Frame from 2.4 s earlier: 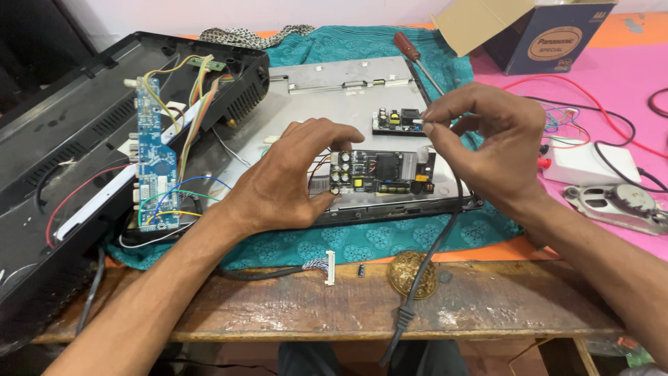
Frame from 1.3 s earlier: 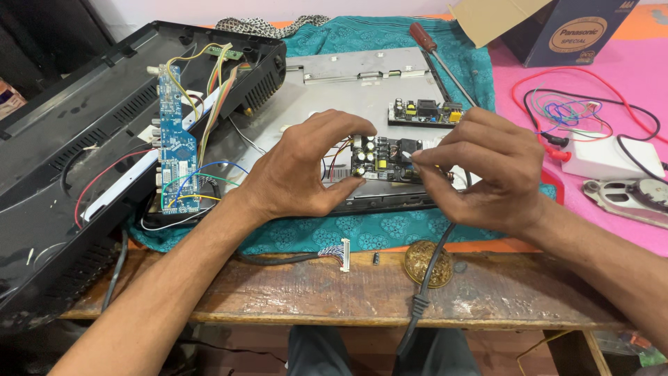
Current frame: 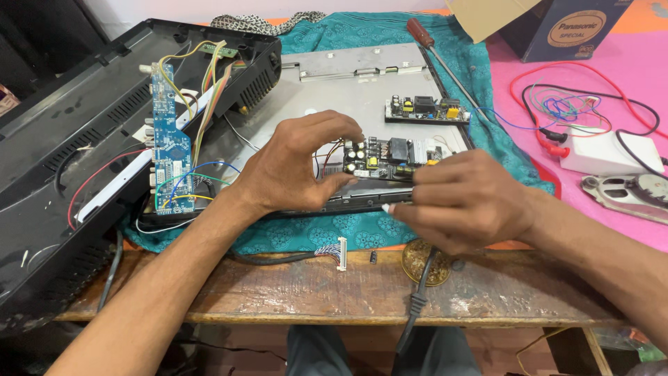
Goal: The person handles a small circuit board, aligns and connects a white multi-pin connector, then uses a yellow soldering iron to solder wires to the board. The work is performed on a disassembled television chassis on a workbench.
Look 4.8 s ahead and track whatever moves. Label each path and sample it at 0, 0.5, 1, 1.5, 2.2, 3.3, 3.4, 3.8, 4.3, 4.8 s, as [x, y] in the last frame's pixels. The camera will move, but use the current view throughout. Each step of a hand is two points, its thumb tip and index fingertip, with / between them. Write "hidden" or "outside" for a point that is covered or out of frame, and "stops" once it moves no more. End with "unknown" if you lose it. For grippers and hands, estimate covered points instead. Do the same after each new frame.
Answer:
small white connector with thin blue wire: [386, 208] [381, 223] [379, 226] [378, 226] [380, 198] [377, 182] stops
left hand: [349, 183]/[356, 140] [346, 181]/[359, 136] [345, 181]/[358, 134] [343, 178]/[359, 135] [358, 182]/[358, 141] [361, 188]/[355, 152] stops
right hand: [411, 211]/[402, 208] [413, 239]/[389, 220] [416, 247]/[386, 227] [417, 252]/[384, 226] [403, 212]/[393, 202] [390, 194]/[386, 185] [390, 194]/[386, 185] [393, 192]/[390, 187] [391, 193]/[388, 187] [389, 194]/[384, 185]

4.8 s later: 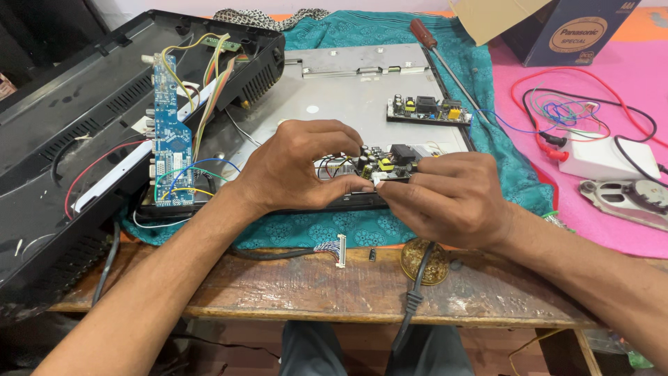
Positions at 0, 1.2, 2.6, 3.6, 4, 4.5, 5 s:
black power supply circuit board with attached cord: [398, 162] [396, 160] [394, 161] [400, 155] [402, 146] [412, 130] [414, 124]
small white connector with thin blue wire: [379, 183] [378, 180] hidden [521, 133] stops
thin white wire: [165, 225] [165, 225] [165, 225] [165, 225] [165, 225] [165, 225] [196, 209]
left hand: [365, 187]/[354, 155] [362, 188]/[356, 155] [350, 178]/[349, 150] [332, 107]/[336, 64] [325, 140]/[329, 106] [308, 138]/[291, 136] [274, 173]/[284, 162]
right hand: [390, 193]/[386, 184] [389, 193]/[388, 184] [530, 121]/[529, 121] [396, 186]/[388, 115] [402, 175]/[396, 108] [412, 160]/[410, 96] [409, 156]/[417, 89]

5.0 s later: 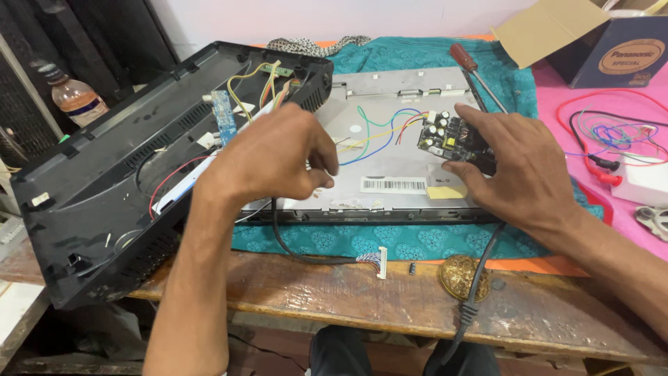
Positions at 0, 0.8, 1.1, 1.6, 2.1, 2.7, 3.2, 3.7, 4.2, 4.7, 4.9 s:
black power supply circuit board with attached cord: [456, 140] [445, 151] [441, 153] [439, 158] [437, 159] [439, 167] [433, 170] [431, 168] [425, 170] [411, 172] [411, 173]
thin white wire: [256, 211] [217, 214] [222, 212] [224, 216] [225, 218] [229, 215] [228, 214] [225, 225] stops
left hand: [321, 181]/[331, 172] [366, 161]/[366, 156] [377, 160]/[376, 154] [381, 177]/[372, 172] [384, 188]/[376, 183] [383, 185]/[383, 183] [386, 180]/[384, 177] [393, 189]/[391, 176] [396, 179]/[395, 153] [393, 176]/[401, 151] [401, 167]/[403, 153]
right hand: [450, 170]/[460, 107] [443, 182]/[446, 116] [437, 187]/[443, 118] [432, 191]/[439, 120] [432, 192]/[440, 119] [434, 191]/[431, 124] [443, 179]/[429, 152] [437, 178]/[435, 154] [445, 176]/[427, 159] [440, 182]/[414, 168] [437, 179]/[414, 168]

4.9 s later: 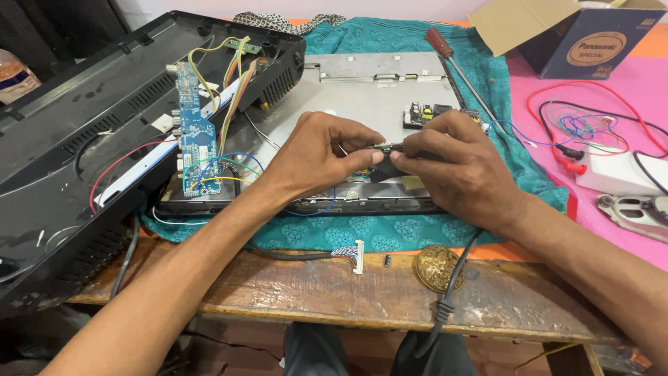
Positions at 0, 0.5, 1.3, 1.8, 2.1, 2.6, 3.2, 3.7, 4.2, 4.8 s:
thin white wire: [186, 222] [191, 222] [318, 196] stops
right hand: [415, 170]/[393, 157] [415, 169]/[389, 149] [402, 177]/[388, 147] stops

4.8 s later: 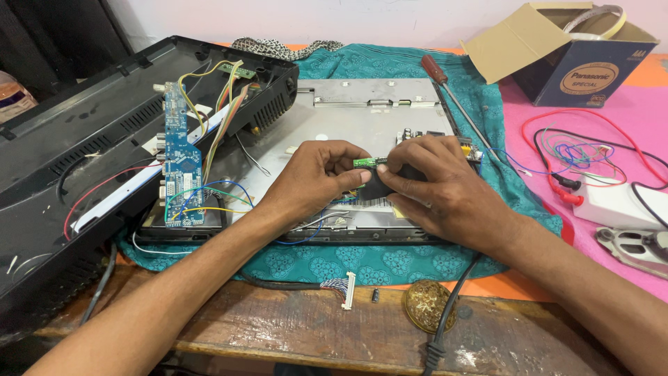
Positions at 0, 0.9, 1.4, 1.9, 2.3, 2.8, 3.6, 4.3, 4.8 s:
thin white wire: [310, 221] [309, 222] [308, 222] [308, 221] [307, 222] [307, 223] [276, 234] [266, 237] [170, 239]
left hand: [367, 178]/[367, 164] [369, 177]/[368, 163] [367, 177]/[369, 164] [367, 179]/[370, 163] [367, 182]/[370, 165] [365, 183]/[368, 165] [325, 170]/[327, 154] [329, 217]/[334, 209] [336, 163]/[339, 159]

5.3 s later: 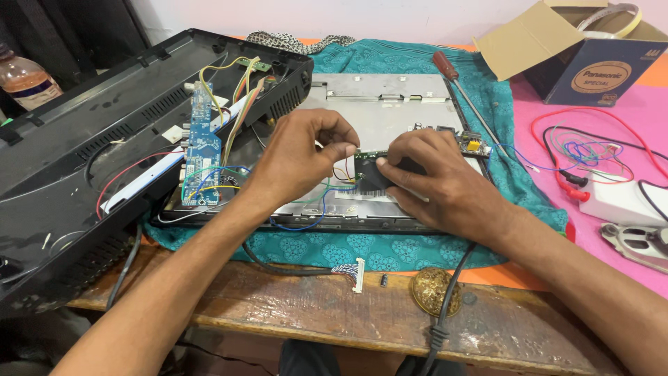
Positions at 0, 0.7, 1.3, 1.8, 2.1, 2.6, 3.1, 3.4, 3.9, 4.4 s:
left hand: [354, 146]/[353, 143] [332, 145]/[334, 144] [350, 145]/[348, 143] [356, 158]/[358, 153] [354, 155]/[356, 151] [353, 157]/[355, 151] [355, 158]/[354, 159] [354, 159]/[353, 161] [353, 160]/[352, 163] [351, 163]/[351, 167]

